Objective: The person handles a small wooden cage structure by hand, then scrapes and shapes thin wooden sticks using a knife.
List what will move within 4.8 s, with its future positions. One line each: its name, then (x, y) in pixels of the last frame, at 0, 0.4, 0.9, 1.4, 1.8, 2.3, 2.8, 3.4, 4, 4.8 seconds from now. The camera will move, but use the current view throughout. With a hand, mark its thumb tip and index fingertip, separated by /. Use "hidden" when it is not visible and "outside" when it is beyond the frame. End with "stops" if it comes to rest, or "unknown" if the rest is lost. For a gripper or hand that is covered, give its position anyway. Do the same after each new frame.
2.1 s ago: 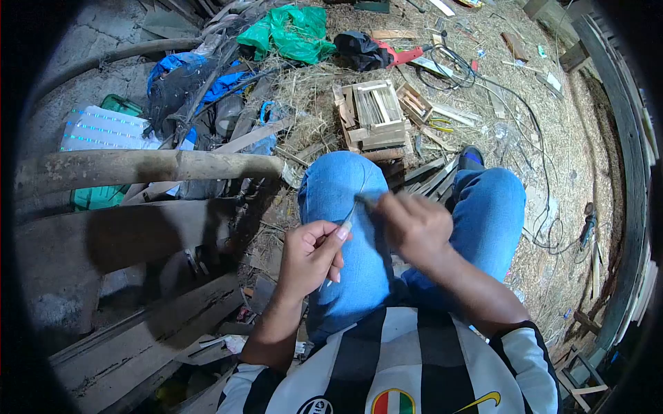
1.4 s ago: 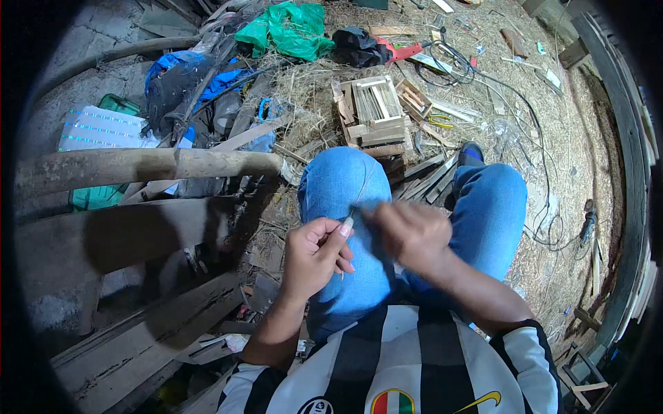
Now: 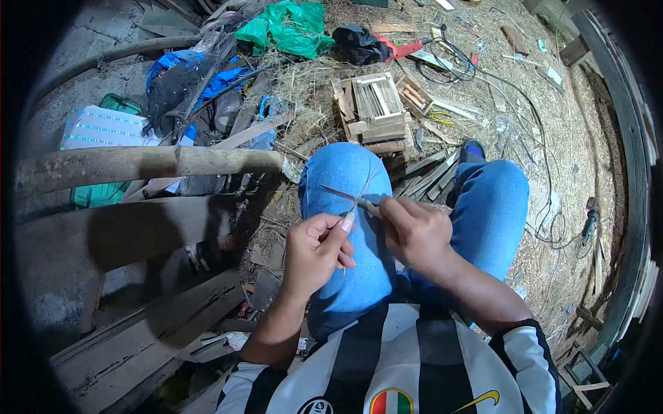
small knife with dark handle: (359, 201) (360, 200) (352, 223) (351, 215) (351, 217) (355, 205) (355, 208) (356, 204) (350, 213) (358, 191)
right hand: (385, 217)/(387, 213) (389, 220)/(375, 196) (391, 235)/(371, 213) (396, 227)/(371, 206) (402, 222)/(375, 207) (399, 227)/(372, 211) (400, 227)/(372, 210) (396, 226)/(369, 210) (394, 225)/(370, 205) (397, 215)/(373, 196)

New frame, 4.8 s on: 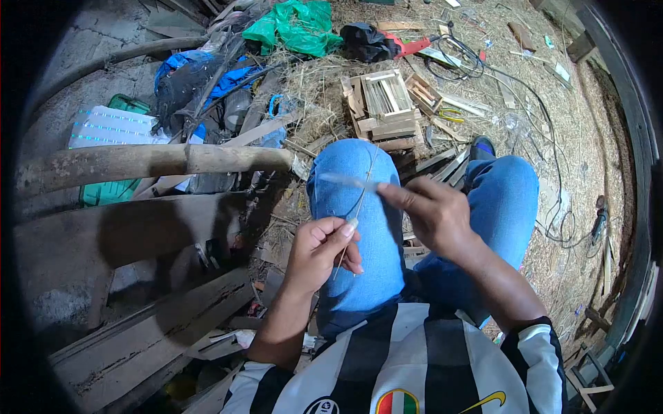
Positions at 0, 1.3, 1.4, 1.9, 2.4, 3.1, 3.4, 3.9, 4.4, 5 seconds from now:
small knife with dark handle: (368, 185) (377, 169) (360, 203) (365, 191) (367, 183) (362, 195) (360, 202) (364, 191) (374, 173) (364, 191)
thin wooden stick: (354, 218) (351, 220) (352, 218) (349, 223) (348, 225) (348, 230) (346, 233) stops
left hand: (350, 226)/(356, 240) (351, 220)/(355, 234) (351, 220)/(355, 235) (349, 223)/(352, 239) (348, 225)/(351, 240) (354, 216)/(354, 234) (353, 215)/(355, 234) (350, 216)/(353, 235) (347, 216)/(351, 237) (345, 213)/(348, 235)
right hand: (408, 210)/(384, 191) (412, 196)/(391, 179) (408, 210)/(382, 194) (407, 208)/(383, 191) (409, 209)/(382, 186) (407, 217)/(379, 194) (407, 215)/(379, 196) (405, 213)/(379, 194) (409, 204)/(385, 183) (407, 205)/(386, 184)

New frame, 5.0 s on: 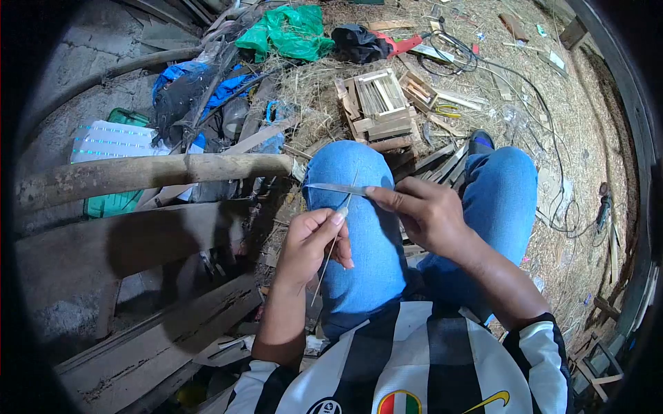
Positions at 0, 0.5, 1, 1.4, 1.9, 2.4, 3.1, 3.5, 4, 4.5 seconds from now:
small knife with dark handle: (357, 190) (360, 185) (360, 181) (355, 194) (356, 195) (368, 172) (362, 174) (360, 182) (360, 185) (364, 173)
left hand: (340, 213)/(345, 234) (345, 212)/(347, 232) (358, 215)/(353, 231) (354, 217)/(353, 231) (356, 219)/(353, 233) (353, 221)/(352, 236) (341, 215)/(343, 240) (341, 212)/(343, 238) (336, 214)/(340, 239) (341, 206)/(345, 229)
right hand: (402, 202)/(379, 182) (402, 207)/(377, 190) (403, 211)/(373, 192) (400, 212)/(371, 194) (400, 214)/(369, 195) (403, 200)/(379, 182) (401, 205)/(376, 184) (404, 200)/(378, 181) (401, 205)/(376, 186) (403, 193)/(383, 175)

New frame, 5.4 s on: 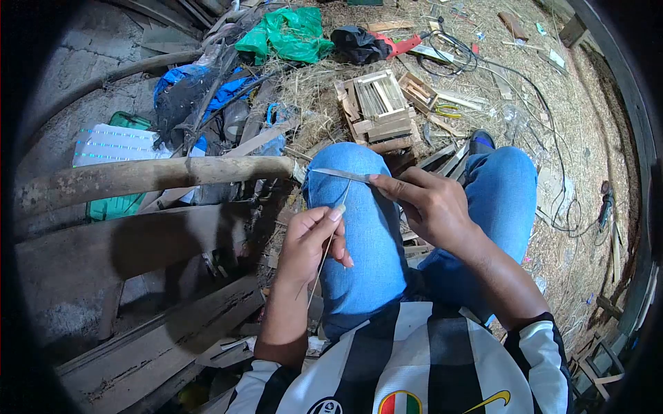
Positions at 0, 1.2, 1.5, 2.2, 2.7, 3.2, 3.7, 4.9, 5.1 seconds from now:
small knife with dark handle: (359, 178) (362, 179) (359, 188) (369, 169) (405, 130) (423, 125) (354, 188) (359, 188) (361, 183)
thin wooden stick: (333, 236) (336, 238) (337, 237) (340, 240) (359, 239) (370, 233) (344, 214) stops
left hand: (337, 209)/(341, 234) (346, 215)/(345, 235) (348, 215)/(347, 235) (347, 213)/(348, 235) (372, 231)/(369, 242) (371, 243)/(368, 249) (344, 223)/(348, 236) stops
right hand: (405, 200)/(378, 180) (407, 205)/(379, 183) (404, 213)/(375, 188) (405, 197)/(382, 174) (382, 169)/(391, 186) (398, 157)/(400, 173) (391, 206)/(375, 184) (400, 215)/(372, 190) (396, 216)/(370, 195)

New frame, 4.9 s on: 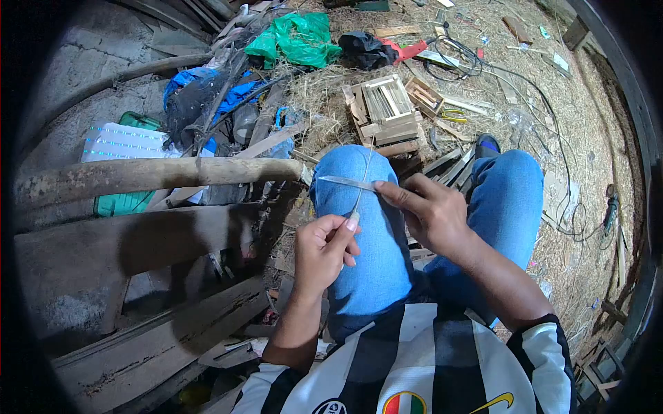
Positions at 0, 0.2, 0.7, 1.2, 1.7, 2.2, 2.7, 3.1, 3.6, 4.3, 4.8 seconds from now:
small knife with dark handle: (366, 186) (368, 181) (365, 186) (362, 187) (358, 199) (357, 202) (365, 188) (363, 194) (360, 198) (359, 199) (371, 180)
right hand: (406, 213)/(379, 188) (402, 214)/(377, 192) (402, 211)/(378, 189) (401, 209)/(378, 186) (398, 209)/(377, 191) (401, 220)/(372, 199) (403, 207)/(380, 191) (402, 213)/(376, 192) (399, 218)/(372, 200) (396, 221)/(369, 202) (404, 212)/(380, 191)

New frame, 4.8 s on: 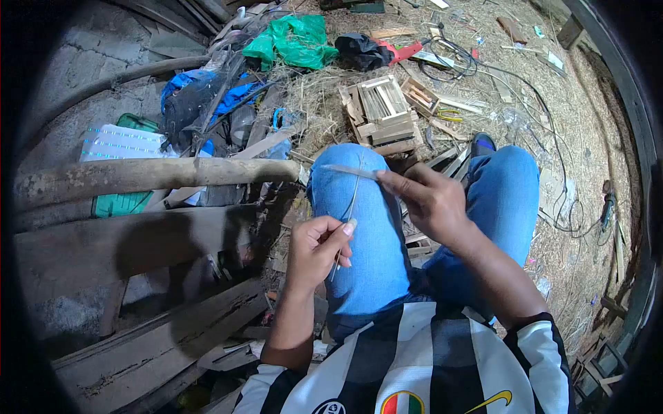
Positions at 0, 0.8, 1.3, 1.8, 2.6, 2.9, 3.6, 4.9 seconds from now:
small knife with dark handle: (369, 175) (368, 176) (356, 199) (355, 196) (359, 187) stops
thin wooden stick: (350, 217) (350, 218) (351, 219) (347, 220) (346, 222) (346, 223) (346, 224) (350, 236)
right hand: (402, 206)/(377, 185) (401, 208)/(376, 185) (399, 212)/(373, 191) (395, 215)/(368, 195) (399, 211)/(372, 193) stops

